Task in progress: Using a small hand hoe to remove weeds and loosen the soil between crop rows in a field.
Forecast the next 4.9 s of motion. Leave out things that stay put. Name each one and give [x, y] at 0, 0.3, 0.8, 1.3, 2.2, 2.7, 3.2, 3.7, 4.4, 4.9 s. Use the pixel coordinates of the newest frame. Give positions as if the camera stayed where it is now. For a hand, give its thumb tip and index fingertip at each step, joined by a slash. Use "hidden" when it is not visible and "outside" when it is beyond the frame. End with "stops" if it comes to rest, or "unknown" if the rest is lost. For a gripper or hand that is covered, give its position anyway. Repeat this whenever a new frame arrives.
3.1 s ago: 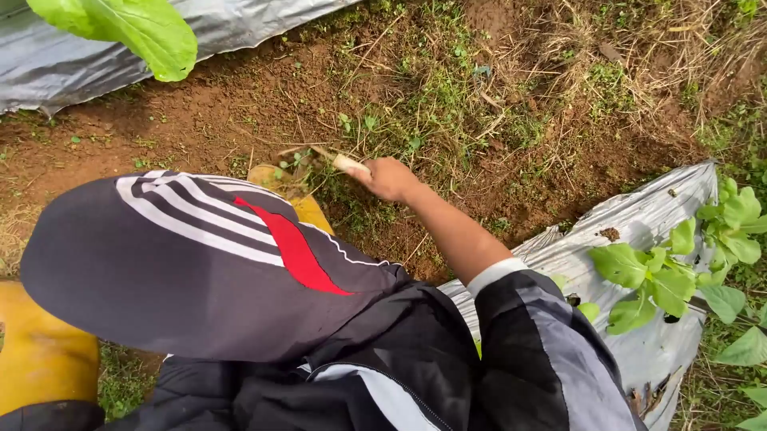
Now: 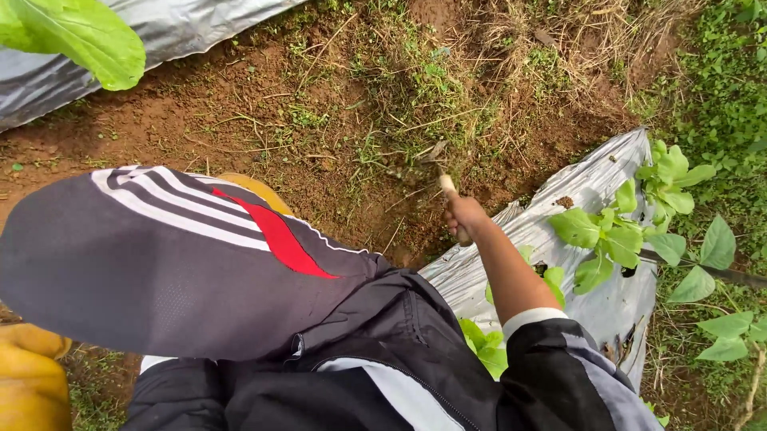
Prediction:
small hand hoe with pale handle: [446, 183] [476, 179] [410, 87] outside outside outside outside outside outside outside
right hand: [449, 191]/[444, 208] [457, 195]/[460, 203] [384, 138]/[388, 126] outside outside outside outside outside outside outside

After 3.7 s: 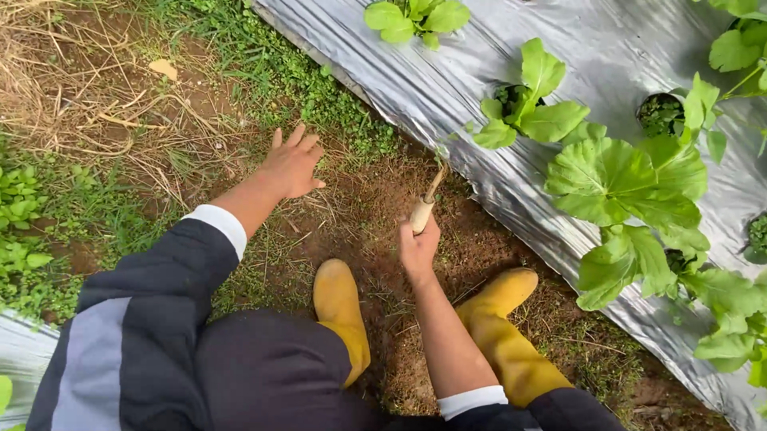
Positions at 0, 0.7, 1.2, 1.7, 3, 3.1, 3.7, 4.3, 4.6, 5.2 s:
small hand hoe with pale handle: [423, 210] [409, 195] [414, 200] [414, 213] [399, 161] [393, 162] [373, 146] [386, 178] [316, 148] [338, 135]
left hand: [323, 183]/[321, 154] [327, 219]/[321, 179] [325, 219]/[319, 180] [324, 217]/[317, 178] [322, 221]/[316, 182] [322, 220]/[316, 181] [307, 204]/[288, 175] [292, 214]/[283, 194] [227, 191]/[207, 177] [229, 190]/[201, 174]
right hand: [406, 218]/[406, 221] [391, 214]/[396, 215] [397, 213]/[399, 212] [401, 220]/[402, 221] [388, 193]/[387, 200] [391, 194]/[391, 202] [367, 163]/[370, 180] [376, 200]/[385, 202] [320, 173]/[331, 179] [339, 165]/[347, 169]

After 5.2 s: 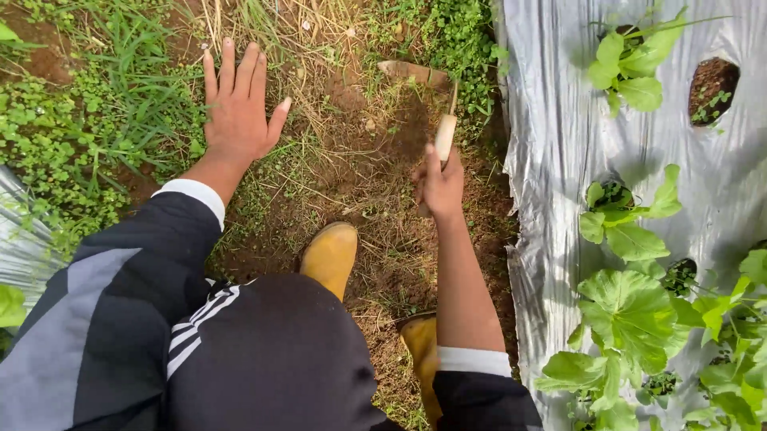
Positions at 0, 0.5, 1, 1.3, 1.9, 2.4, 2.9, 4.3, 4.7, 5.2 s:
small hand hoe with pale handle: [447, 125] [434, 272] [396, 158] [446, 246] [385, 201] [488, 175] [478, 214] [485, 202] [487, 190] [485, 217]
right hand: [428, 156]/[428, 161] [425, 282]/[431, 286] [391, 182]/[392, 194] [437, 254]/[431, 264] [375, 223]/[383, 225] [461, 176]/[462, 177] [453, 206]/[461, 203] [455, 207]/[467, 199] [464, 202]/[473, 194] [457, 220]/[467, 213]

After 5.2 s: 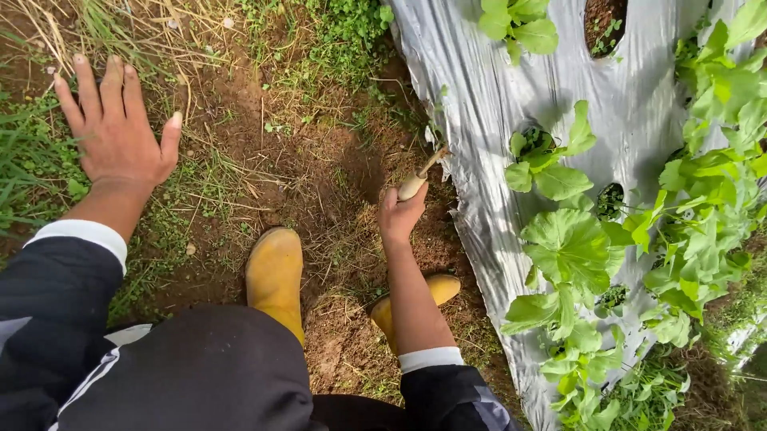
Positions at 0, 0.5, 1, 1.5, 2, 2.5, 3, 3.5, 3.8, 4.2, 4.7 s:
small hand hoe with pale handle: [416, 183] [409, 187] [398, 150] [392, 146] [403, 147] [356, 106] [406, 189] [394, 120] [385, 140] [334, 181] [370, 202]
right hand: [390, 193]/[398, 184] [383, 195]/[392, 188] [374, 162]/[381, 153] [370, 170]/[378, 157] [382, 162]/[389, 157] [339, 126]/[338, 130] [401, 203]/[407, 211] [377, 138]/[383, 142] [367, 149]/[370, 151] [326, 190]/[327, 198] [361, 208]/[365, 209]

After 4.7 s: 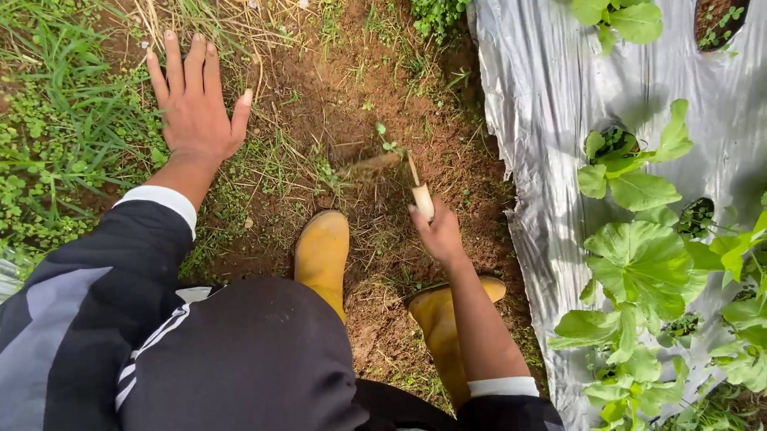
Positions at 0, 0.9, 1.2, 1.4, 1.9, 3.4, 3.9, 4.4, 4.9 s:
small hand hoe with pale handle: [421, 194] [431, 139] [415, 140] [433, 129] [402, 170] outside outside outside outside
left hand: [248, 84]/[206, 37] [247, 87]/[204, 39] [248, 89]/[204, 42] [249, 89]/[207, 43] [248, 88]/[206, 42] [521, 372]/[559, 300] outside [608, 404]/[623, 400] outside/[719, 424]
right hand: [411, 200]/[415, 201] [406, 163]/[415, 152] [398, 156]/[407, 143] [406, 151]/[416, 139] [397, 200]/[397, 194] outside outside outside outside

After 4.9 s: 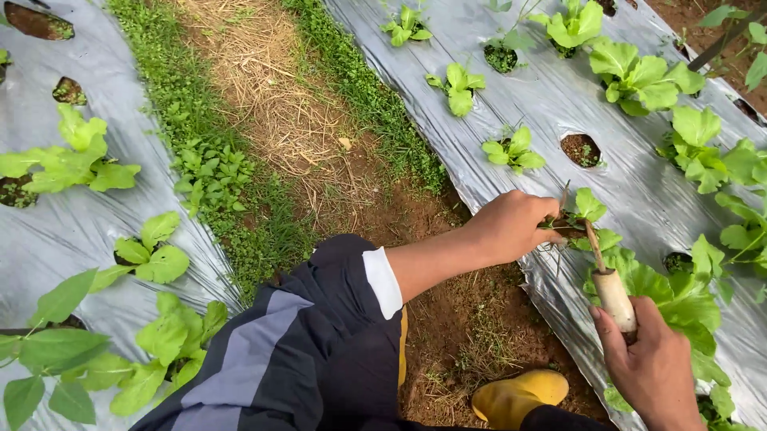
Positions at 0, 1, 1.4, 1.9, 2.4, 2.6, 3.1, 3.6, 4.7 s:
small hand hoe with pale handle: [605, 281] [606, 280] [603, 297] [464, 163] [457, 198] [462, 199] [456, 204] [462, 192] [452, 179]
left hand: [556, 242]/[548, 226] [442, 189]/[453, 176] [449, 142]/[438, 159] [319, 275]/[302, 217] [320, 280]/[300, 228] [320, 280]/[303, 228] stops
right hand: [597, 315]/[621, 326] [593, 316]/[616, 316] [590, 323]/[614, 335] [462, 184]/[470, 180] [455, 209]/[460, 211] [456, 207]/[462, 205] [452, 212]/[458, 213] [461, 211]/[468, 210] [447, 185]/[453, 186]

